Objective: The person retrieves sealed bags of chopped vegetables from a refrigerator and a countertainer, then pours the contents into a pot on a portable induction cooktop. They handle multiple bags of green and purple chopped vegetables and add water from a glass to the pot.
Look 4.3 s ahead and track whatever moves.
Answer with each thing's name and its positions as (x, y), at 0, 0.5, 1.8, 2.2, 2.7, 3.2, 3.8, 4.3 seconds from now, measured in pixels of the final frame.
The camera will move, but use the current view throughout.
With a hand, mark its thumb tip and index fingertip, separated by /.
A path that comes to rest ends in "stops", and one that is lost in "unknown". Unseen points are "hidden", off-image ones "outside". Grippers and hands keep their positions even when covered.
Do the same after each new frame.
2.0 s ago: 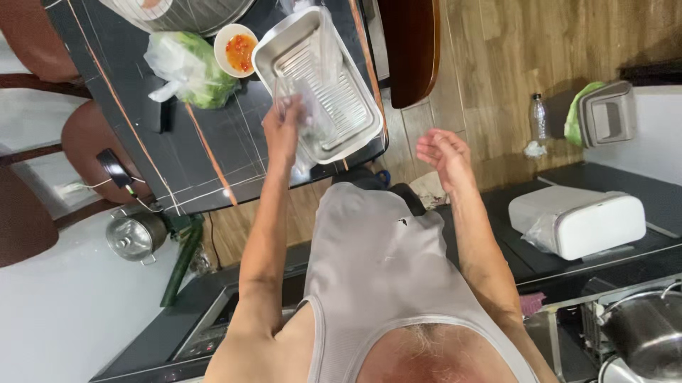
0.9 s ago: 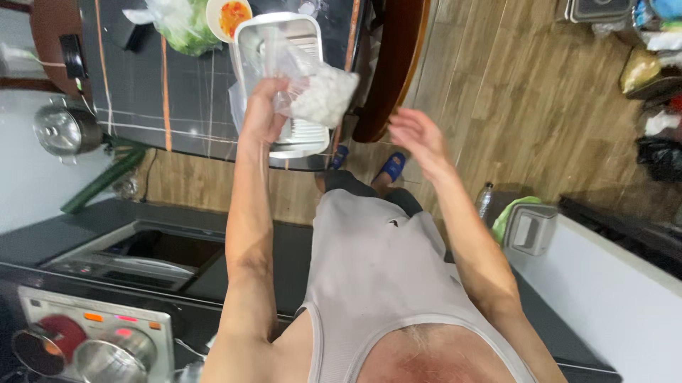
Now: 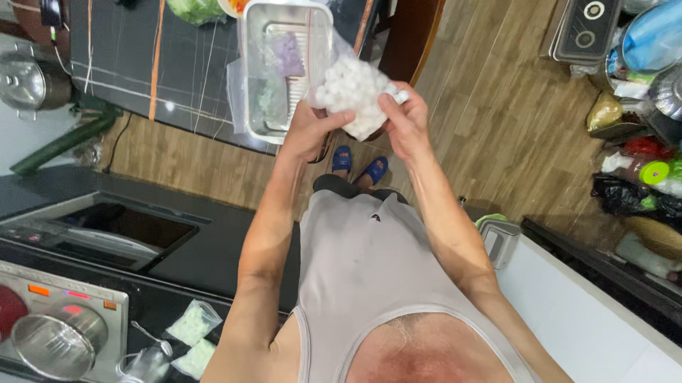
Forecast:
zip bag of white cubes: (353, 91) (312, 90) (285, 83) (295, 90) (295, 90) (295, 90) hidden hidden
left hand: (353, 117)/(348, 84) (315, 116)/(308, 87) (293, 99)/(286, 84) (284, 101)/(270, 101) (509, 27)/(501, 12) outside outside outside
right hand: (384, 96)/(379, 85) (327, 123)/(336, 85) (367, 114)/(374, 95) (433, 96)/(432, 85) (541, 41)/(533, 35) outside outside outside

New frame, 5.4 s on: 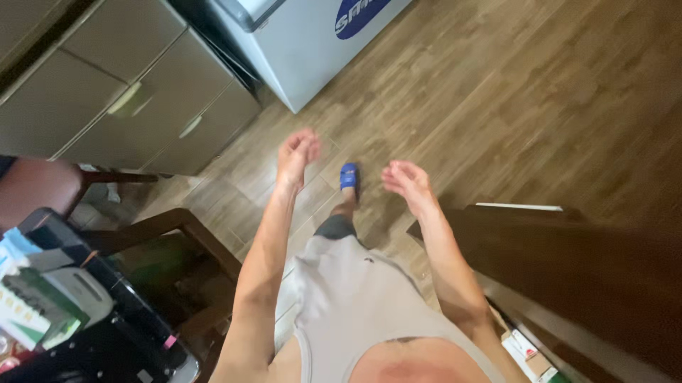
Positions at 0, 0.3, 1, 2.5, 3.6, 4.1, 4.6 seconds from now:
white chest freezer lid with grey handle: (254, 5) (254, 5) (254, 5) outside hidden hidden hidden
left hand: (310, 136)/(313, 131) outside/(300, 1) outside outside unknown
right hand: (395, 169)/(391, 164) (415, 75)/(409, 76) outside outside outside outside outside

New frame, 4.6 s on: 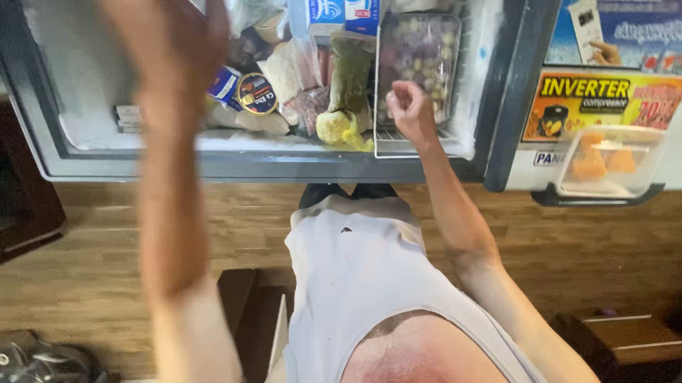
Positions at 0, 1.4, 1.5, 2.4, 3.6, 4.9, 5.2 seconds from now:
clear bag of flat white frozen food: (288, 69) (287, 66) (282, 70) (273, 73) (241, 69) stops
zip bag of pink frozen food: hidden hidden hidden hidden (137, 43) (69, 102) (104, 118)
right hand: (390, 97)/(393, 86) (312, 82)/(309, 55) (300, 90)/(289, 56) (282, 91)/(265, 54) (150, 27)/(150, 11) (115, 115)/(113, 114) (140, 139)/(138, 135)

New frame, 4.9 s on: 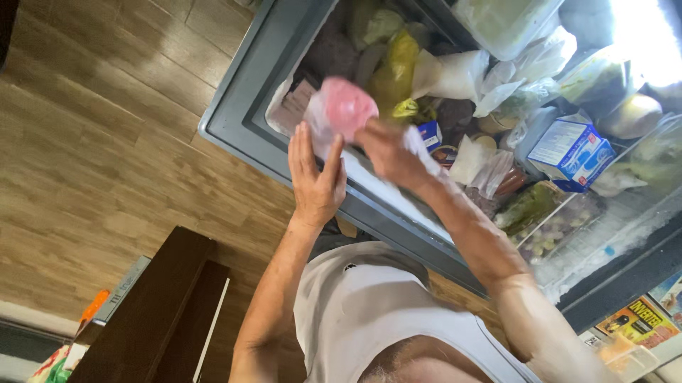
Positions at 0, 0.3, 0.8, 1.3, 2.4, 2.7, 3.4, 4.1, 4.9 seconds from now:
zip bag of pink frozen food: (343, 109) (356, 142) (353, 141) (339, 130) (338, 132) (339, 129) (341, 132) (348, 129) (355, 97)
large zip bag of pale purple cubes: (332, 55) (332, 55) (332, 55) hidden (327, 57) (323, 62) (357, 32) (472, 111) (493, 189)
left hand: (340, 160)/(339, 134) (346, 176)/(350, 165) (344, 174)/(349, 160) (335, 163)/(337, 148) (332, 162)/(336, 148) (334, 164)/(337, 149) (339, 160)/(339, 151) (359, 151)/(355, 149) (358, 94)/(347, 85)
right hand: (365, 144)/(364, 140) (371, 181)/(366, 173) (326, 35)/(327, 25) (318, 37)/(322, 21) (337, 61)/(328, 32) (340, 76)/(330, 51) (375, 60)/(396, 7) (492, 133)/(492, 105) (509, 223)/(506, 196)

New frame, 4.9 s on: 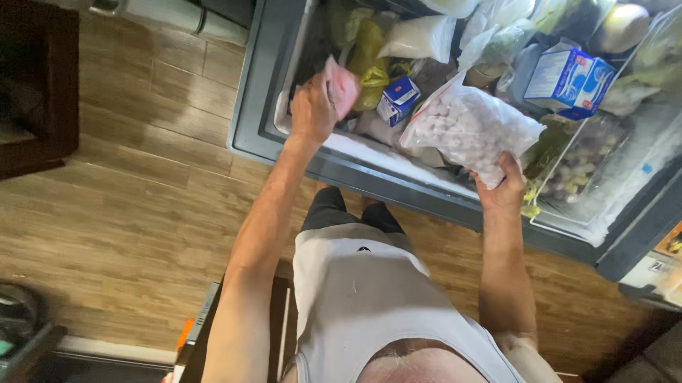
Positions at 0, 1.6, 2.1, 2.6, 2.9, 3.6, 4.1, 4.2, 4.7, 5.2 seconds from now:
white chest freezer lid with grey handle: hidden hidden hidden (574, 77) (501, 98) (431, 11) (431, 11) (431, 11) hidden hidden
zip bag of pink frozen food: (341, 88) (326, 79) (326, 79) (326, 79) hidden hidden hidden hidden hidden hidden
large zip bag of pale purple cubes: (471, 128) (418, 151) (343, 182) (290, 220) (249, 265) (128, 341) outside outside outside outside
left hand: (340, 84)/(330, 80) (429, 189)/(413, 149) (366, 217)/(347, 177) (306, 248)/(284, 213) (270, 288)/(248, 257) (151, 365)/(128, 329) outside outside outside outside

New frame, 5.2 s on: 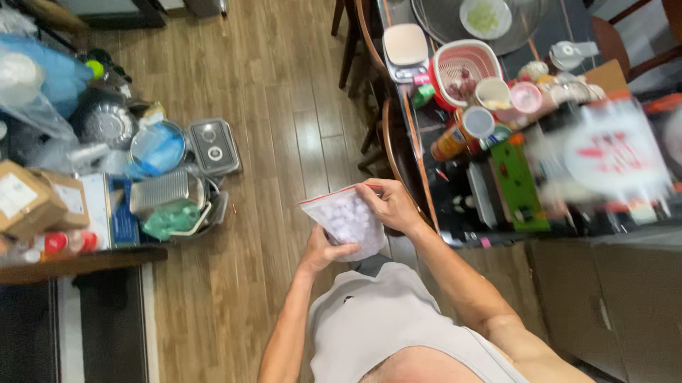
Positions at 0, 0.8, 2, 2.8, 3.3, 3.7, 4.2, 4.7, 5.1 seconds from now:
large zip bag of pale purple cubes: (347, 222) (288, 0) outside outside outside outside stops
left hand: (355, 248)/(345, 212) (288, 7)/(287, 0) outside outside outside outside outside outside outside
right hand: (358, 189)/(354, 194) outside outside outside outside outside outside outside outside

